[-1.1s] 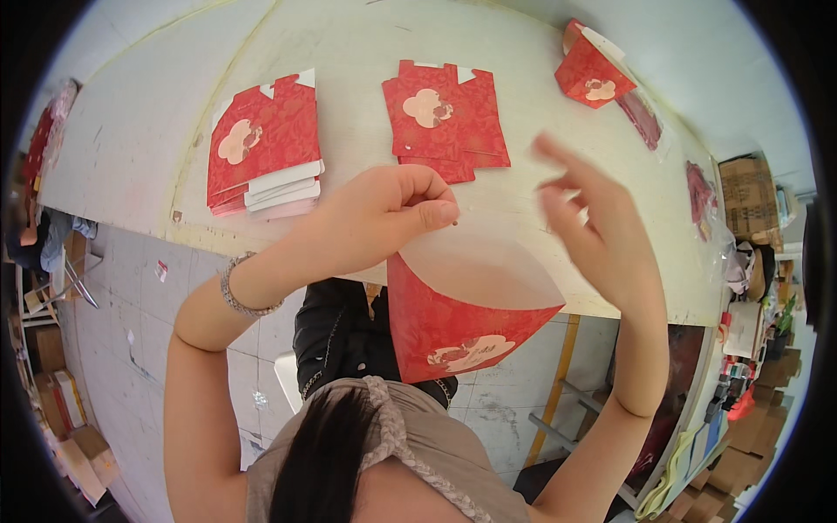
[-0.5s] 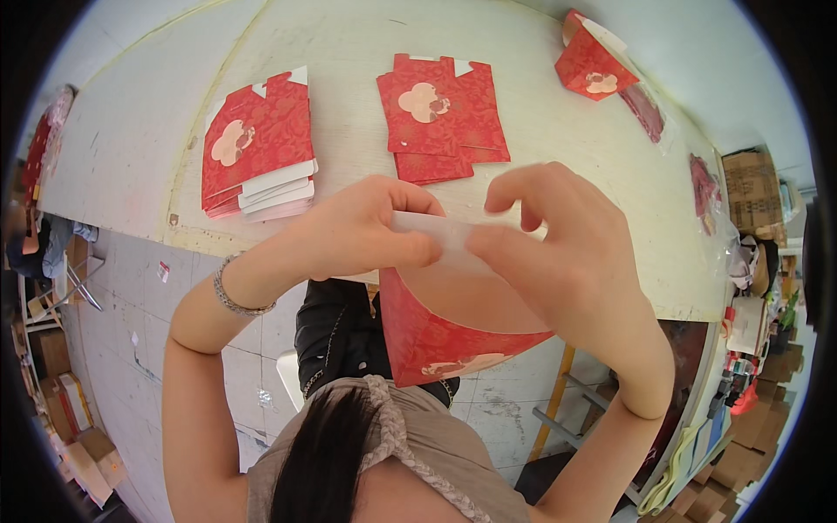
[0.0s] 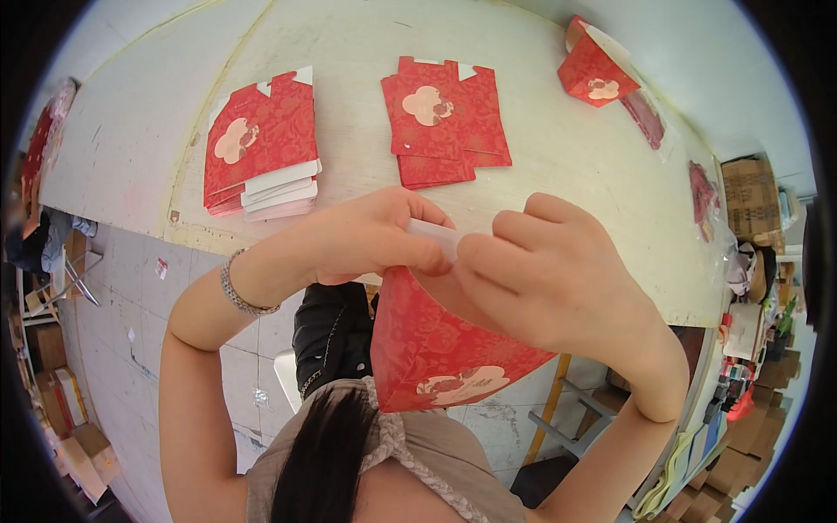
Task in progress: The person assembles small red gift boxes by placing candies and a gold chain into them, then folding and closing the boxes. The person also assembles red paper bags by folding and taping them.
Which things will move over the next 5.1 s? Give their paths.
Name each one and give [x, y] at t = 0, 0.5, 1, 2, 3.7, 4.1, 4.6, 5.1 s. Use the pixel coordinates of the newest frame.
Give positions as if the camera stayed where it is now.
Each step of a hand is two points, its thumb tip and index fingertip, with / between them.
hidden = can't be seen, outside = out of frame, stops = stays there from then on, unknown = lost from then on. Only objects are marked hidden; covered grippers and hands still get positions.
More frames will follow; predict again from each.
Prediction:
red paper gift box: [445, 333] [444, 258] [465, 218] [441, 242] outside stops
red paper gift box: [445, 112] [445, 112] [445, 112] [445, 112] [410, 256] [376, 316] [390, 335] [393, 350]
left hand: [446, 260]/[448, 260] [418, 199]/[418, 186] [430, 254]/[441, 241] [404, 324]/[389, 325] [368, 384]/[411, 253] [362, 340]/[359, 280] [346, 289]/[351, 259] [378, 324]/[388, 327]
right hand: [491, 283]/[489, 277] [504, 298]/[497, 275] [463, 276]/[477, 264] [429, 323]/[422, 315] [401, 273]/[456, 176] [396, 314]/[433, 257] [447, 301]/[451, 293] [440, 328]/[412, 318]

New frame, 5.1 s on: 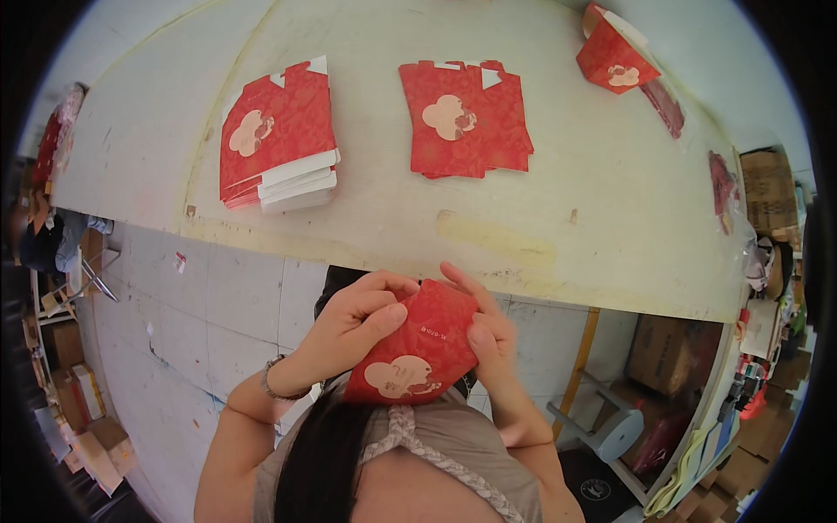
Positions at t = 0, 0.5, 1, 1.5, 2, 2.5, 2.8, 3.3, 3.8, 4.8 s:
red paper gift box: [416, 344] [430, 292] [479, 349] [487, 365] [480, 319] [448, 192] [452, 251] [477, 212] [479, 236] [478, 238]
left hand: [401, 317]/[411, 319] [410, 327]/[410, 274] [447, 425]/[461, 364] [462, 424]/[497, 311] [465, 393]/[474, 249] [398, 226]/[371, 154] [422, 242]/[441, 242] [431, 272]/[442, 272] [432, 302]/[430, 300] [410, 311]/[416, 319]
right hand: [463, 321]/[435, 310] [494, 317]/[496, 255] [434, 333]/[423, 287] [429, 342]/[402, 274] [446, 324]/[428, 260] [479, 273]/[487, 260] [484, 284]/[480, 270] [476, 271]/[465, 260] [467, 298]/[466, 288] [475, 312]/[493, 291]

